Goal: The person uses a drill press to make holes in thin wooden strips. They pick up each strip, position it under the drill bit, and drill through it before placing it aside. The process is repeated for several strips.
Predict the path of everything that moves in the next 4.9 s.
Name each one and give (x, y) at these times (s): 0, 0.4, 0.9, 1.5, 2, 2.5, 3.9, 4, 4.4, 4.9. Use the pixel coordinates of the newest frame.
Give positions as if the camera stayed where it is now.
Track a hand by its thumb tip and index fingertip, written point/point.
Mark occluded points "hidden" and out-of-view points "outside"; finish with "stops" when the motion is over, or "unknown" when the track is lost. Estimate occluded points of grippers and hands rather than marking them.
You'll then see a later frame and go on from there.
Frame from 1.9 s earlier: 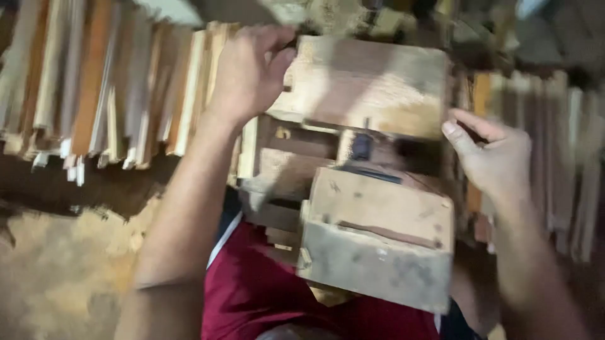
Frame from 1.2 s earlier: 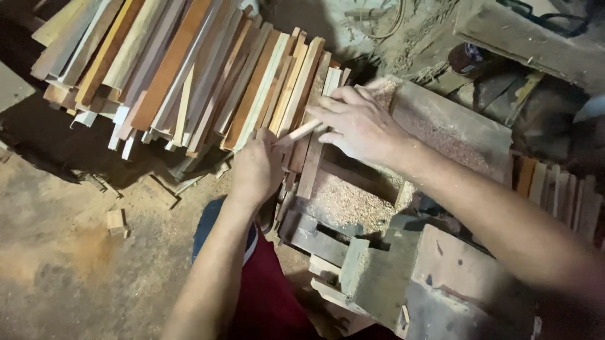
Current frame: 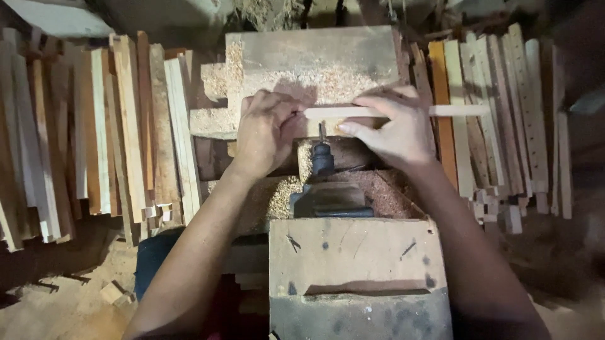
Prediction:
pale smooth wooden strip: (395, 111) (398, 112) (396, 113) (395, 119) (383, 109) (382, 113) (369, 115) (369, 115) (367, 119) (353, 113)
left hand: (297, 121)/(302, 114) (305, 123)/(310, 115) (306, 122)/(308, 117) (303, 131)/(307, 127) (282, 123)/(293, 114) (284, 126)/(294, 120) (289, 127)/(287, 123) (291, 128)/(287, 125) (284, 131)/(287, 129) (275, 129)/(273, 123)
right hand: (346, 124)/(358, 100) (347, 123)/(358, 108) (344, 119)/(351, 107) (345, 125)/(354, 110) (351, 123)/(363, 104) (352, 127)/(365, 108) (334, 121)/(346, 105) (333, 122)/(347, 104) (335, 124)/(348, 106) (349, 125)/(363, 106)

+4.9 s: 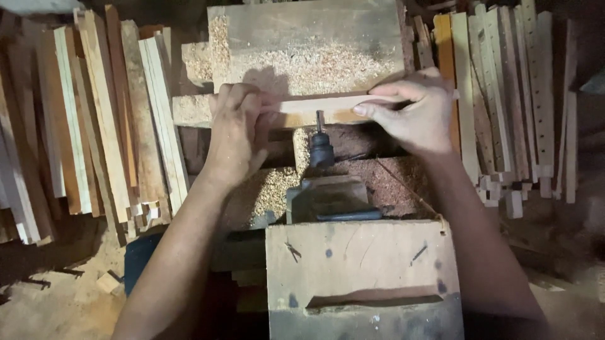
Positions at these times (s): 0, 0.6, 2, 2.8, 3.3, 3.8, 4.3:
pale smooth wooden strip: (357, 101) (357, 113) (337, 112) (316, 100) (315, 113) (301, 100) (292, 105)
left hand: (271, 120)/(269, 113) (272, 129)/(272, 127) (287, 124)/(279, 121) (290, 111)/(283, 107) (295, 119)/(288, 119) (282, 111)/(283, 104) (286, 114)/(281, 107)
right hand: (353, 114)/(368, 93) (356, 120)/(369, 104) (339, 119)/(352, 98) (346, 101)/(360, 76) (348, 118)/(360, 97) (347, 102)/(358, 81) (344, 109)/(354, 90)

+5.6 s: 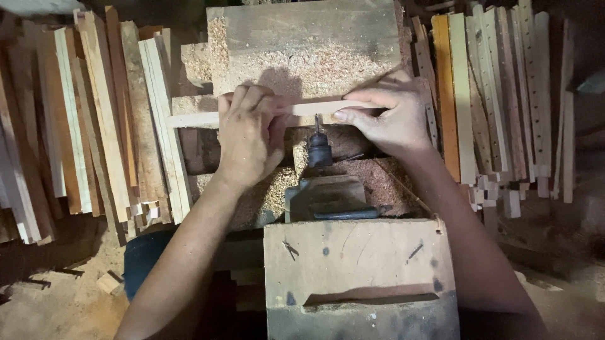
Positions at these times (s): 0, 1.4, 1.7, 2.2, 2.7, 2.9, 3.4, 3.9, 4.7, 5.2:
pale smooth wooden strip: (271, 113) (254, 119) (253, 118) (235, 113) (233, 122) (233, 122) (218, 116) (219, 124) (325, 78) outside
left hand: (281, 118)/(285, 110) (287, 122)/(282, 120) (286, 120)/(281, 119) (290, 118)/(294, 106) (291, 120)/(291, 119) (292, 124)/(289, 119) (290, 118)/(293, 106) (290, 125)/(291, 121) (260, 92)/(262, 74) (483, 171)/(456, 157)
right hand: (338, 116)/(346, 101) (337, 117)/(341, 103) (339, 118)/(344, 104) (339, 111)/(339, 100) (339, 120)/(339, 110) (338, 122)/(345, 107) (329, 112)/(328, 98) (331, 123)/(332, 110) (440, 82)/(455, 63) (545, 97)/(534, 94)

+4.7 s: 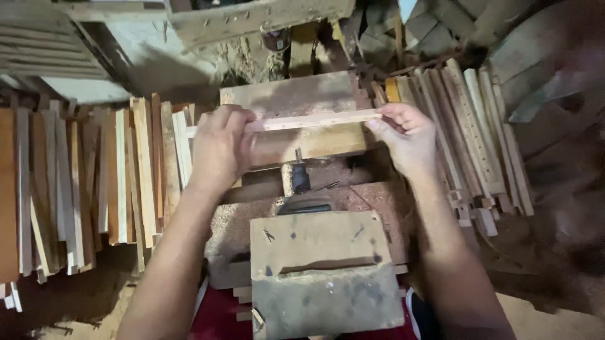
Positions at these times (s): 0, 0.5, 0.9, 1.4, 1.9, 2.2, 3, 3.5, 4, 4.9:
pale smooth wooden strip: (288, 123) (435, 124) (466, 144) hidden hidden hidden (458, 134) stops
tan rough-faced wooden strip: (170, 172) (170, 172) (170, 172) (170, 172) (174, 166) (180, 167) (332, 121) (341, 125) (347, 116) (359, 133)
left hand: (252, 138)/(252, 126) (394, 170)/(382, 166) (412, 172)/(396, 149) (158, 176)/(156, 189) (179, 223)/(175, 232) (150, 250)/(166, 249) (255, 150)/(247, 134) (265, 148)/(261, 145) (266, 150)/(265, 143) (282, 151)/(282, 144)
right hand: (370, 120)/(378, 108) (436, 123)/(434, 122) (453, 137)/(456, 126) (308, 143)/(311, 123) (175, 198)/(170, 183) (148, 157)/(193, 153) (349, 115)/(351, 112) (356, 118)/(355, 96) (362, 106)/(362, 96) (315, 147)/(322, 129)

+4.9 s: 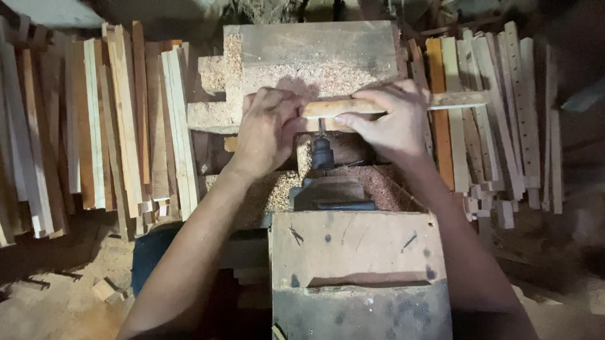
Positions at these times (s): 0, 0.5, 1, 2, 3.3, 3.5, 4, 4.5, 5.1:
tan rough-faced wooden strip: (396, 104) (401, 106) (400, 109) (387, 113) (376, 112) (373, 114) stops
left hand: (302, 118)/(303, 109) (306, 121)/(307, 108) (299, 125)/(307, 115) (288, 127)/(300, 106) (286, 150)/(295, 110) (294, 132)/(295, 132) (300, 133)/(297, 125) (298, 131)/(297, 120) (295, 134)/(295, 130)
right hand: (344, 117)/(357, 95) (346, 118)/(362, 99) (344, 123)/(360, 101) (352, 120)/(370, 102) (336, 124)/(355, 104) (339, 122)/(353, 105) (337, 129)/(354, 107) (344, 131)/(355, 112) (344, 130)/(354, 112)

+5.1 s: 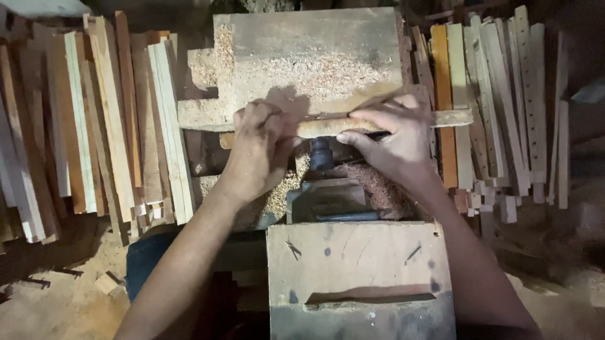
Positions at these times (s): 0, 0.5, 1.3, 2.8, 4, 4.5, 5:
tan rough-faced wooden strip: (373, 123) (390, 104) (393, 113) (404, 113) (408, 116) (329, 108) (322, 110)
left hand: (292, 138)/(292, 134) (301, 125)/(296, 112) (299, 131)/(298, 119) (308, 126)/(310, 119) (303, 136)/(309, 132) (286, 123)/(289, 106) (264, 160)/(273, 107)
right hand: (343, 135)/(354, 116) (358, 118)/(369, 99) (361, 128)/(373, 107) (356, 130)/(371, 108) (358, 134)/(374, 111) (365, 118)/(376, 98) (357, 119)/(372, 99)

